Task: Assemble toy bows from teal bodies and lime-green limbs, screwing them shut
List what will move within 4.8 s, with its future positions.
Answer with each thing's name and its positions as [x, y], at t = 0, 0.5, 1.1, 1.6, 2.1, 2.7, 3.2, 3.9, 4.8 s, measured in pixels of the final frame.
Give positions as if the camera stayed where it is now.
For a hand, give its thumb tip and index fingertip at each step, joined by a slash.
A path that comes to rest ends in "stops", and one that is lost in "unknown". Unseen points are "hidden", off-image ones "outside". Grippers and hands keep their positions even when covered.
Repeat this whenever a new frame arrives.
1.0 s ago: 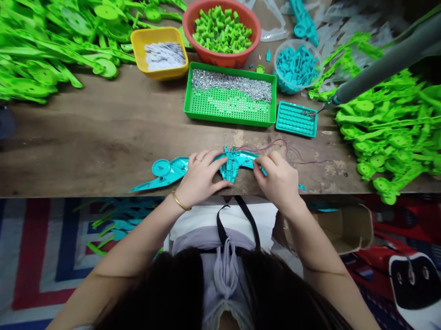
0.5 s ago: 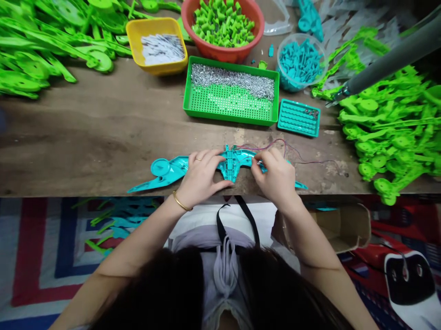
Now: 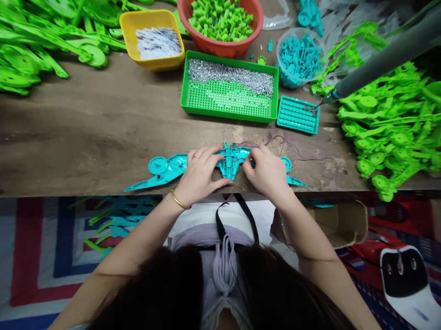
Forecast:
teal toy bow body: [229, 161] [228, 162] [227, 162] [227, 162] [227, 165] [225, 166] [225, 165] [241, 162] [260, 156]
thin red and black wire: [264, 144] [263, 145] [253, 146] [241, 148] [231, 149] [228, 153] [240, 152] [264, 151] [207, 112]
left hand: [232, 181]/[225, 160] [226, 171]/[223, 162] [201, 156]/[200, 160] [195, 150]/[193, 155] [180, 143]/[180, 147] [132, 159]/[130, 147] [198, 172]/[203, 167] [216, 166]/[221, 162] [62, 68]/[83, 73]
right hand: [248, 158]/[249, 160] [237, 159]/[237, 162] [239, 166]/[232, 164] [245, 168]/[237, 164] [268, 169]/[268, 150] [270, 165]/[273, 151] [266, 147]/[264, 151] [323, 122]/[326, 115] [201, 123]/[202, 130]

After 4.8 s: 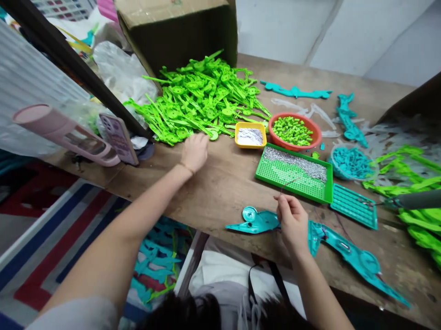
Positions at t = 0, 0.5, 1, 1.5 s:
thin red and black wire: [283, 190] [275, 201] [278, 198] [275, 200]
lime-green bow limb: hidden [207, 142] [220, 183] [229, 194]
left hand: [209, 147]/[211, 147] [202, 123]/[189, 125] [235, 204]/[238, 190] [246, 221]/[248, 200]
right hand: [279, 197]/[272, 198] [273, 206]/[269, 207] stops

